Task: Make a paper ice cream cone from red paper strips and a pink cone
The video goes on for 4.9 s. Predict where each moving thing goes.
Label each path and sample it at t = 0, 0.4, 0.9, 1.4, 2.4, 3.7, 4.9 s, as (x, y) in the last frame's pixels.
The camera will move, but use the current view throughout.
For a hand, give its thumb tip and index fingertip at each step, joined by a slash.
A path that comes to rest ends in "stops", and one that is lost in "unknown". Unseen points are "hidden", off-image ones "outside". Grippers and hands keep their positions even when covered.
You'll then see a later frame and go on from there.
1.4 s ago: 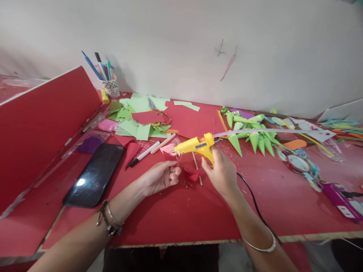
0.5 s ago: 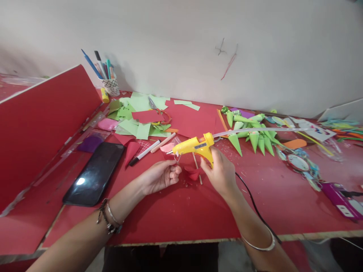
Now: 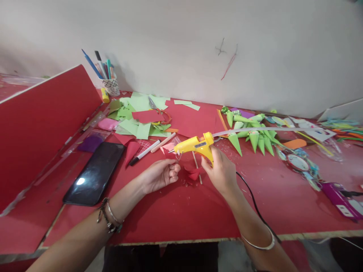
yellow hot glue gun: (199, 145) (199, 145) (200, 144) (200, 145) (239, 155) (248, 157) (249, 158)
left hand: (176, 162)/(174, 166) (176, 161)/(173, 164) (175, 160)/(172, 163) (174, 160)/(172, 162) (178, 160)/(176, 170) (168, 168)/(168, 173) (168, 169)/(170, 175)
right hand: (205, 156)/(208, 147) (206, 156)/(207, 146) (207, 156)/(208, 147) (207, 156)/(208, 146) (247, 168)/(247, 161) (246, 170)/(254, 161) (203, 174)/(199, 170)

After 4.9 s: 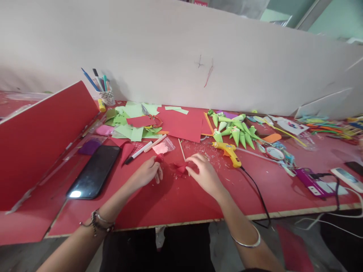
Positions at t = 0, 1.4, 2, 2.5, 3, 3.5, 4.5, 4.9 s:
curled bundle of red paper strips: (180, 168) (175, 173) (173, 176) (175, 167) (168, 162) (168, 160) (172, 160) (172, 159)
left hand: (159, 164)/(161, 169) (158, 162)/(154, 150) (157, 162)/(154, 151) unknown
right hand: (189, 166)/(186, 163) (177, 169)/(178, 170) (177, 178)/(180, 180) (181, 171)/(180, 172) (174, 167)/(171, 168) (174, 164)/(171, 165) (180, 163)/(175, 164) (179, 162)/(176, 161)

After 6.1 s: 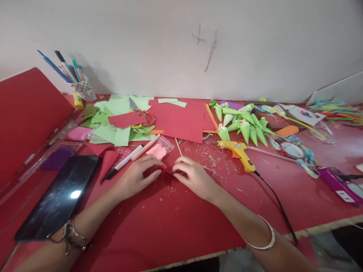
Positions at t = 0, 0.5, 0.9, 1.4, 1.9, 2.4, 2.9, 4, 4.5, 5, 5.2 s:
left hand: (160, 170)/(164, 168) (159, 170)/(164, 170) (159, 172)/(164, 171) (157, 172)/(158, 176) (158, 173)/(159, 179) (160, 173)/(161, 175) (161, 173)/(159, 177) (162, 177)/(161, 179) (162, 179)/(161, 181) stops
right hand: (175, 174)/(171, 175) (175, 173)/(172, 175) (175, 174)/(173, 177) (169, 186)/(171, 181) (174, 174)/(173, 178) (172, 178)/(173, 181) stops

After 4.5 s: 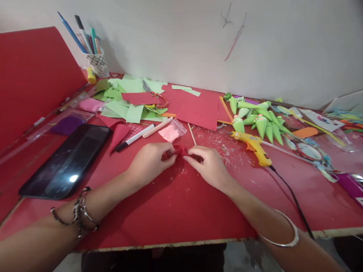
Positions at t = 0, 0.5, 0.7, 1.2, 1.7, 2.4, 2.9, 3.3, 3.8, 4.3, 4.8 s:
curled bundle of red paper strips: (180, 151) (180, 152) (180, 152) (181, 152) (179, 154) (182, 153) (182, 153) (184, 153) (181, 158) (181, 161) (180, 163)
left hand: (174, 157)/(172, 160) (174, 157)/(173, 160) (174, 157)/(172, 161) (174, 158)/(172, 161) (170, 148)/(174, 148) (174, 151)/(180, 148) (174, 151)/(180, 149) (177, 156)/(181, 146) (175, 155)/(179, 155) (175, 158)/(179, 160) (171, 159)/(179, 150)
right hand: (185, 157)/(187, 161) (184, 157)/(186, 162) (184, 158)/(185, 162) (185, 157)/(186, 160) (187, 159)/(186, 147) (191, 156)/(188, 158) (192, 157)/(189, 160) (193, 156)/(191, 160) (190, 162)/(188, 165) (193, 157)/(187, 155) (191, 167)/(189, 148)

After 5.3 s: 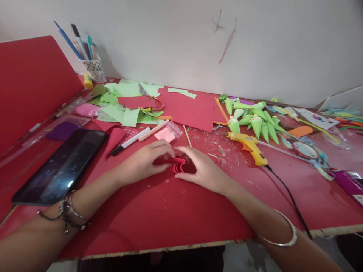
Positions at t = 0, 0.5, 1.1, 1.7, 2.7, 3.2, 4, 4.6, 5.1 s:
curled bundle of red paper strips: (178, 165) (178, 162) (175, 157) (176, 159) (176, 160) (173, 166) (175, 167) (175, 167) (176, 170)
left hand: (171, 164)/(175, 161) (167, 160)/(170, 162) (162, 154)/(167, 152) (169, 167)/(174, 151) (168, 165)/(164, 170) (168, 155)/(174, 154) (170, 162)/(170, 165) (169, 163)/(169, 166) (171, 166)/(171, 166)
right hand: (177, 174)/(174, 152) (178, 173)/(176, 158) (181, 164)/(182, 161) (181, 165)/(176, 154) (180, 163)/(188, 170) (178, 169)/(179, 172) (179, 168)/(180, 173) (180, 167)/(184, 175) (178, 168)/(183, 175)

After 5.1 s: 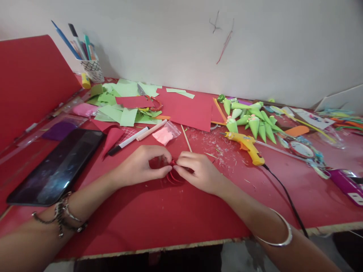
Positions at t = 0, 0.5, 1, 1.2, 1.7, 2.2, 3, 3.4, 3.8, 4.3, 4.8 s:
curled bundle of red paper strips: (174, 169) (173, 168) (172, 166) (171, 166) (172, 166) (172, 166) (173, 160) (174, 156) (176, 152) stops
left hand: (169, 166)/(169, 166) (173, 172)/(166, 173) (165, 172)/(159, 177) (165, 172)/(159, 176) (166, 172)/(158, 176) (166, 171)/(158, 176) (166, 156)/(170, 151) (167, 158)/(169, 158) (168, 160)/(170, 164) (169, 162)/(172, 164) (168, 159)/(170, 151)
right hand: (176, 167)/(180, 175) (175, 167)/(182, 176) (176, 168)/(185, 178) (176, 168)/(186, 178) (176, 168)/(187, 176) (176, 167)/(186, 176) (179, 164)/(177, 163) (179, 164)/(177, 164) (185, 159)/(179, 160) (184, 160)/(178, 160) (182, 159)/(181, 158)

